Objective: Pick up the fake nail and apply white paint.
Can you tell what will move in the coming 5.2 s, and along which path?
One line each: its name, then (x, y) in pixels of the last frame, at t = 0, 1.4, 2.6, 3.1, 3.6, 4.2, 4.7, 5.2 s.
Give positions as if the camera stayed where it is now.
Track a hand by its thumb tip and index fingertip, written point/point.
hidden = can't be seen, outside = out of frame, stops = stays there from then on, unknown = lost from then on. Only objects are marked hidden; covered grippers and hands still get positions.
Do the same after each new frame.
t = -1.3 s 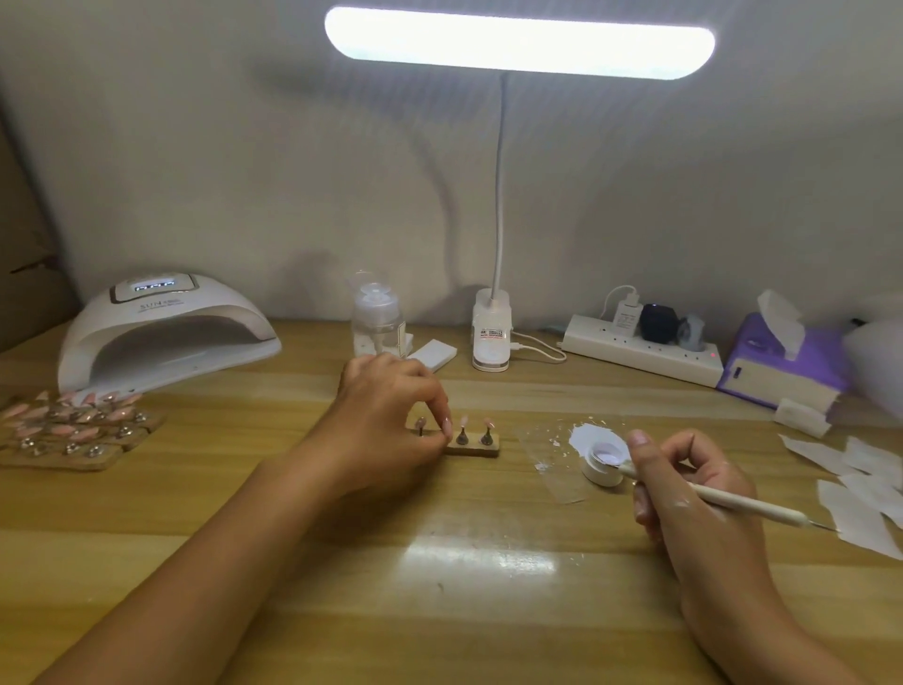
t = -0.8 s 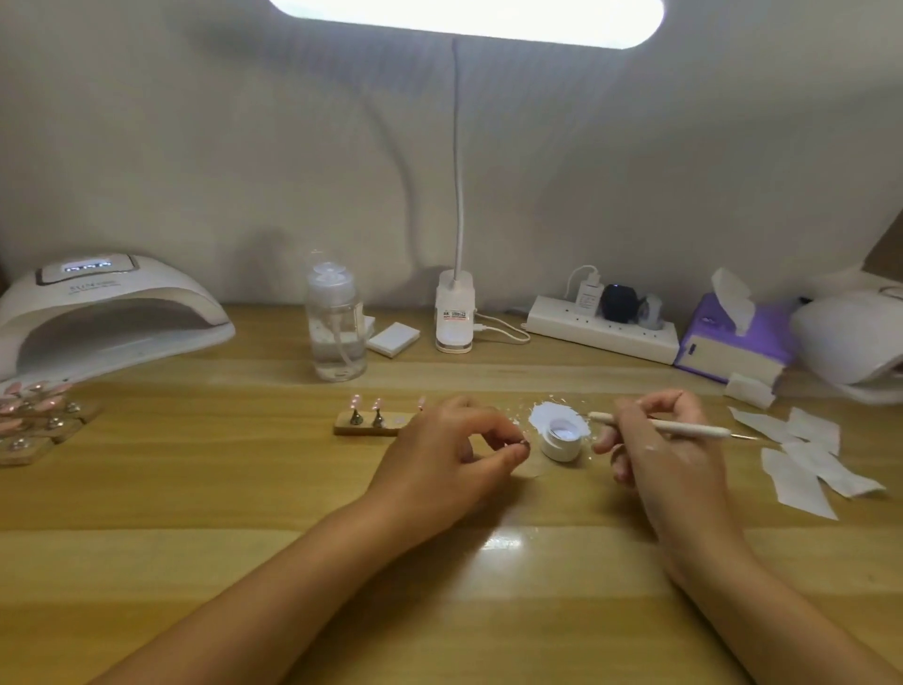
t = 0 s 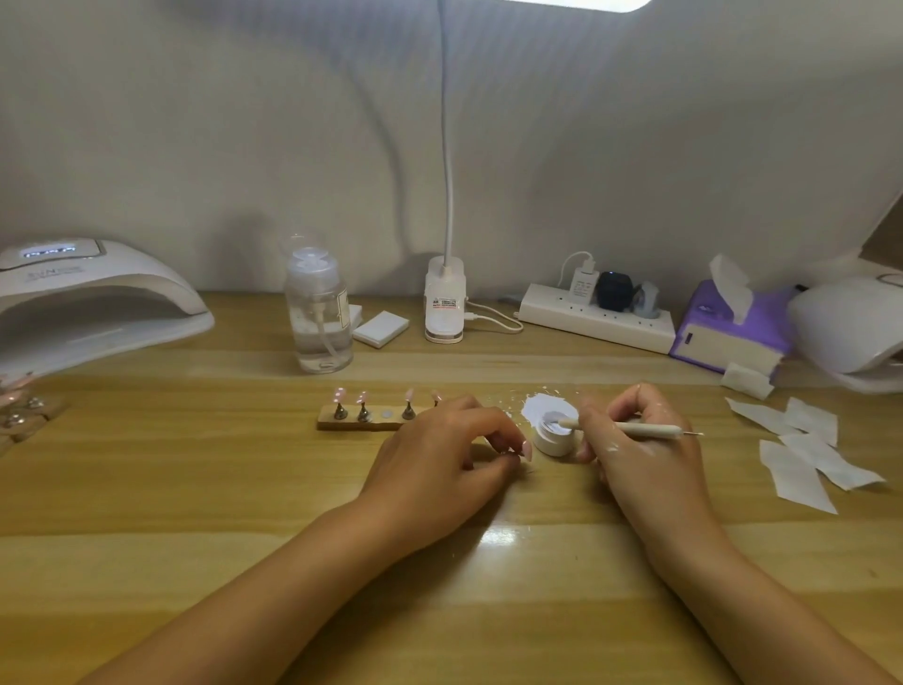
white dotting tool: (629, 428) (629, 451) (628, 452) (627, 452) (636, 453) (627, 454) stops
right hand: (582, 401)/(603, 428) (551, 426)/(576, 445) (549, 428)/(573, 449) (547, 426)/(571, 445) (560, 430)/(588, 462) (548, 423)/(580, 453) stops

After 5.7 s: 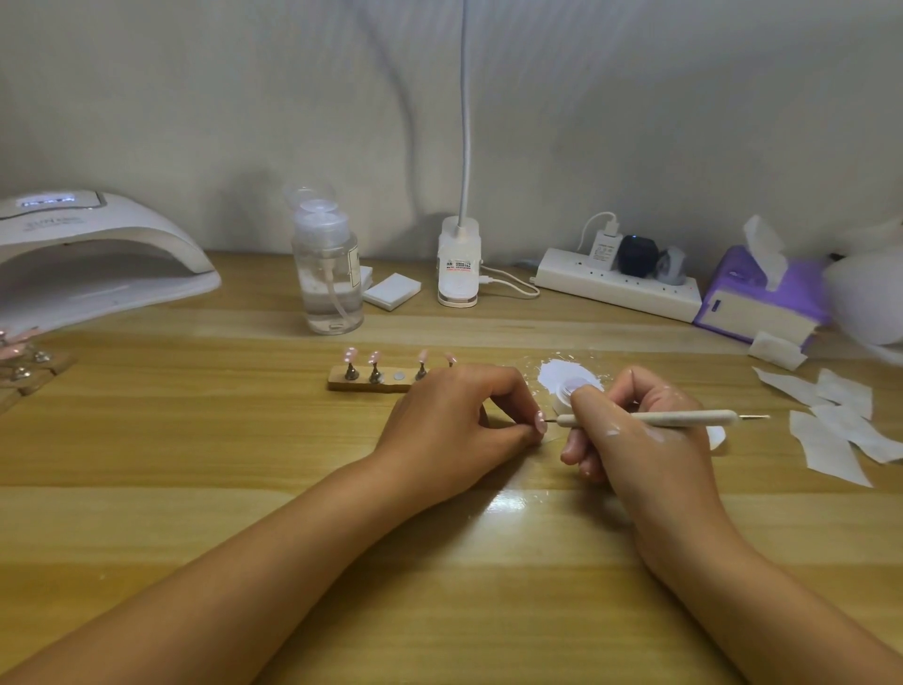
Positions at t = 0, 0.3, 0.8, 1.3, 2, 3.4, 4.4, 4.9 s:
right hand: (570, 390)/(601, 415) (584, 396)/(615, 421) (572, 389)/(606, 417) (572, 392)/(609, 420) (571, 391)/(605, 418) (572, 402)/(596, 433) stops

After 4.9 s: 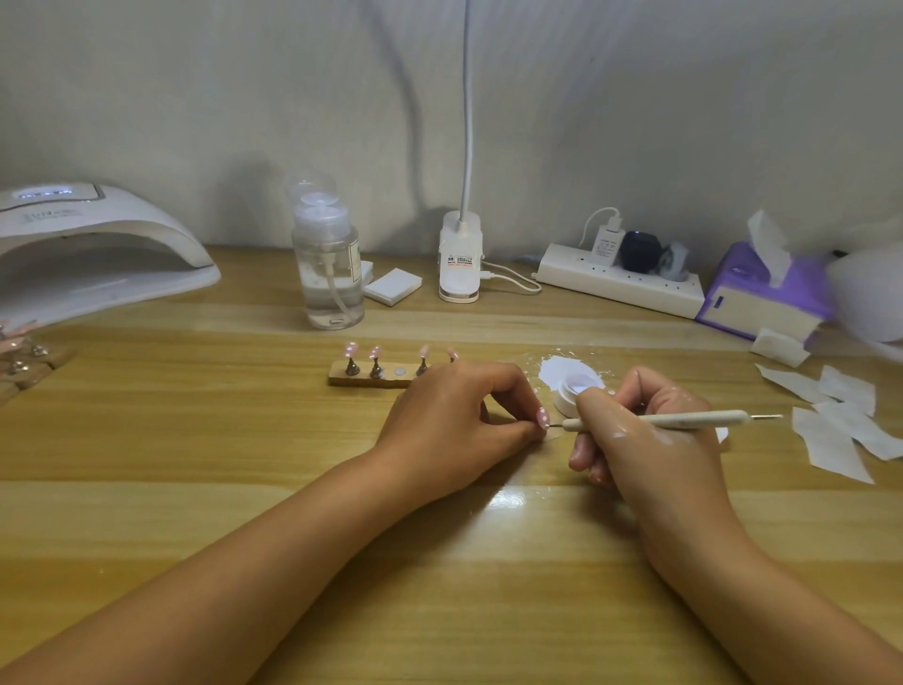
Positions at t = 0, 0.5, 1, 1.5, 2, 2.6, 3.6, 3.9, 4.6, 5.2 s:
white dotting tool: (662, 421) (666, 420) (663, 420) (662, 419) (698, 417) (669, 419) (667, 419) (664, 419) (674, 418) (720, 419)
right hand: (575, 394)/(599, 427) (579, 395)/(605, 426) (578, 393)/(603, 422) (576, 394)/(603, 424) (621, 380)/(655, 404) (580, 394)/(607, 429) (581, 393)/(600, 430) (576, 394)/(597, 429) (585, 390)/(606, 424) (636, 374)/(664, 397)

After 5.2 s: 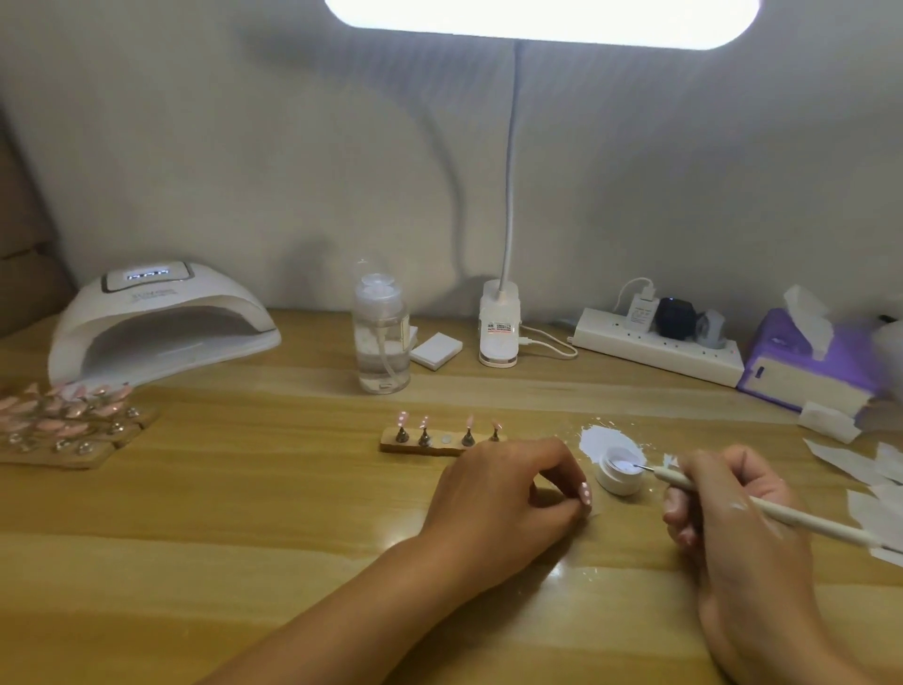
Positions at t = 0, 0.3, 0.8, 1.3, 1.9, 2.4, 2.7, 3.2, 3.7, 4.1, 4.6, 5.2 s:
white dotting tool: (769, 510) (760, 510) (737, 503) (748, 507) (730, 507) (762, 458) (753, 458) (740, 463) (699, 464) (702, 464) (753, 468) (724, 493)
pink fake nail on metal holder: (584, 494) (541, 397) (443, 421) (443, 426) stops
pink fake nail on metal holder: (468, 431) (468, 431) (468, 431) (468, 431) (474, 432) (588, 484) (577, 484) (581, 496) (582, 488) (581, 485) (574, 483) (581, 489)
left hand: (588, 502)/(588, 491) (553, 410)/(547, 405) (458, 428)/(458, 417) (463, 434)/(452, 412) (485, 428)/(476, 427) (598, 487)/(608, 491) (579, 496)/(606, 493) (583, 500)/(592, 502) (583, 495)/(590, 495) (579, 495)/(589, 493) (576, 493)/(577, 491) (570, 499)/(581, 493)
right hand: (680, 456)/(710, 484) (677, 454)/(716, 492) (663, 456)/(690, 503) (661, 454)/(697, 498) (632, 436)/(645, 452) (706, 407)/(673, 439) (687, 415)/(689, 440) (678, 417)/(686, 449) (637, 427)/(664, 466) (644, 426)/(667, 463) (697, 408)/(691, 431) (636, 459)/(670, 484)

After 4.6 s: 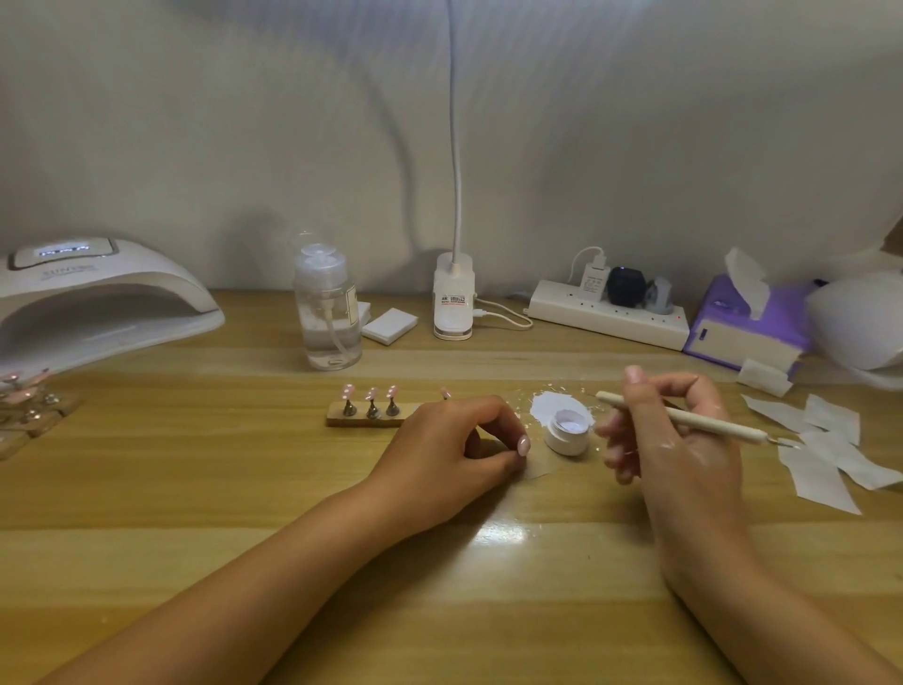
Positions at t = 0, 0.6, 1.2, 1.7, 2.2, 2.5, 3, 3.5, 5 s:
white dotting tool: (686, 418) (659, 444) (639, 446) (635, 445) (634, 446) (636, 445) (644, 447) (637, 448) (639, 418)
right hand: (635, 364)/(630, 388) (579, 418)/(610, 439) (558, 426)/(589, 450) (551, 426)/(578, 447) (553, 427)/(580, 447) (554, 423)/(582, 445) (561, 423)/(591, 453) (554, 430)/(576, 452) (591, 390)/(606, 418)

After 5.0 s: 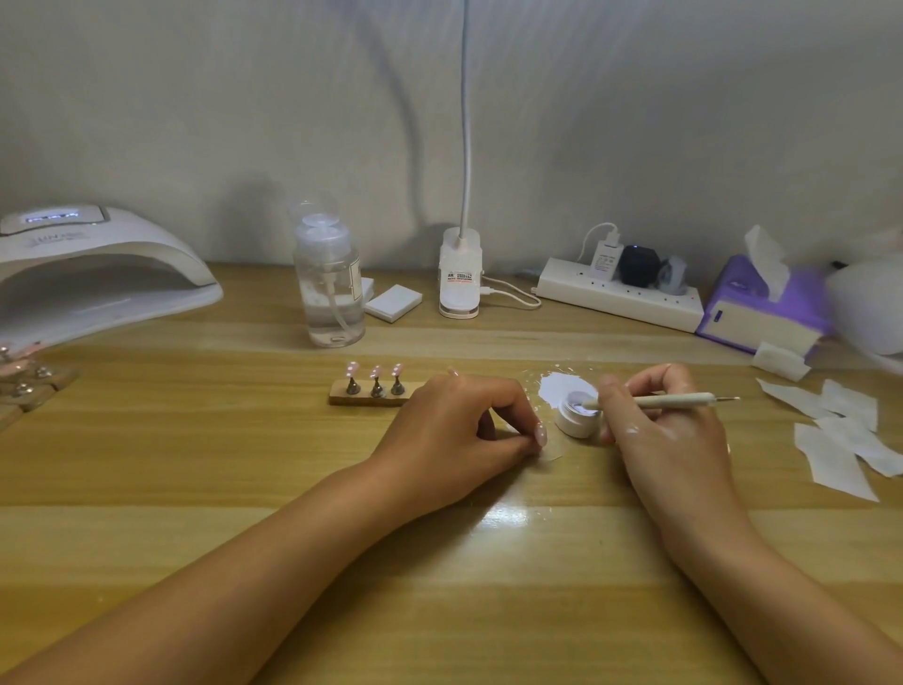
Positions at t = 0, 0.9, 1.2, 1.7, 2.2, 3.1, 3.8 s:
white dotting tool: (655, 401) (660, 436) (653, 437) (650, 436) (657, 435) (655, 438) (672, 439)
right hand: (605, 371)/(619, 400) (576, 407)/(608, 431) (567, 405)/(588, 427) (568, 408)/(586, 424) (577, 406)/(594, 429) (574, 408)/(603, 435) (589, 416)/(617, 453)

